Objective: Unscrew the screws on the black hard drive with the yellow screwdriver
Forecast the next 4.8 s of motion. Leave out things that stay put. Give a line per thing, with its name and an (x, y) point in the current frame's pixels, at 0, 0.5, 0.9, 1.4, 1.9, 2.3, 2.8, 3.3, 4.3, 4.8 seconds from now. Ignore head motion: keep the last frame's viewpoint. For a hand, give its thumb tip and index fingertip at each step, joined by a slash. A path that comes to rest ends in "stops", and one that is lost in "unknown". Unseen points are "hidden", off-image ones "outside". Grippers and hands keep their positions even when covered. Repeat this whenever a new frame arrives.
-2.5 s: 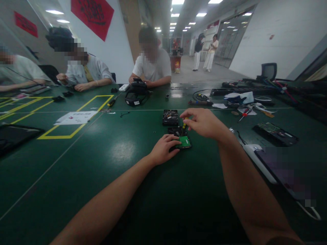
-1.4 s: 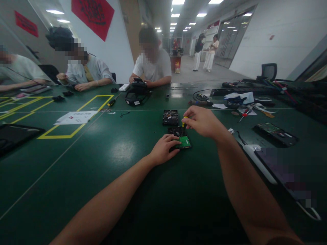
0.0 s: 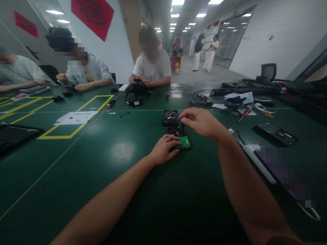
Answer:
right hand: (183, 119)/(180, 120) (181, 119)/(181, 121) (184, 119)/(183, 117) (185, 119)/(182, 118) (185, 118)/(186, 118) (186, 118)/(183, 118) (183, 119)/(187, 119) (186, 120)/(182, 118) (183, 120)/(186, 121) (186, 118)/(183, 118)

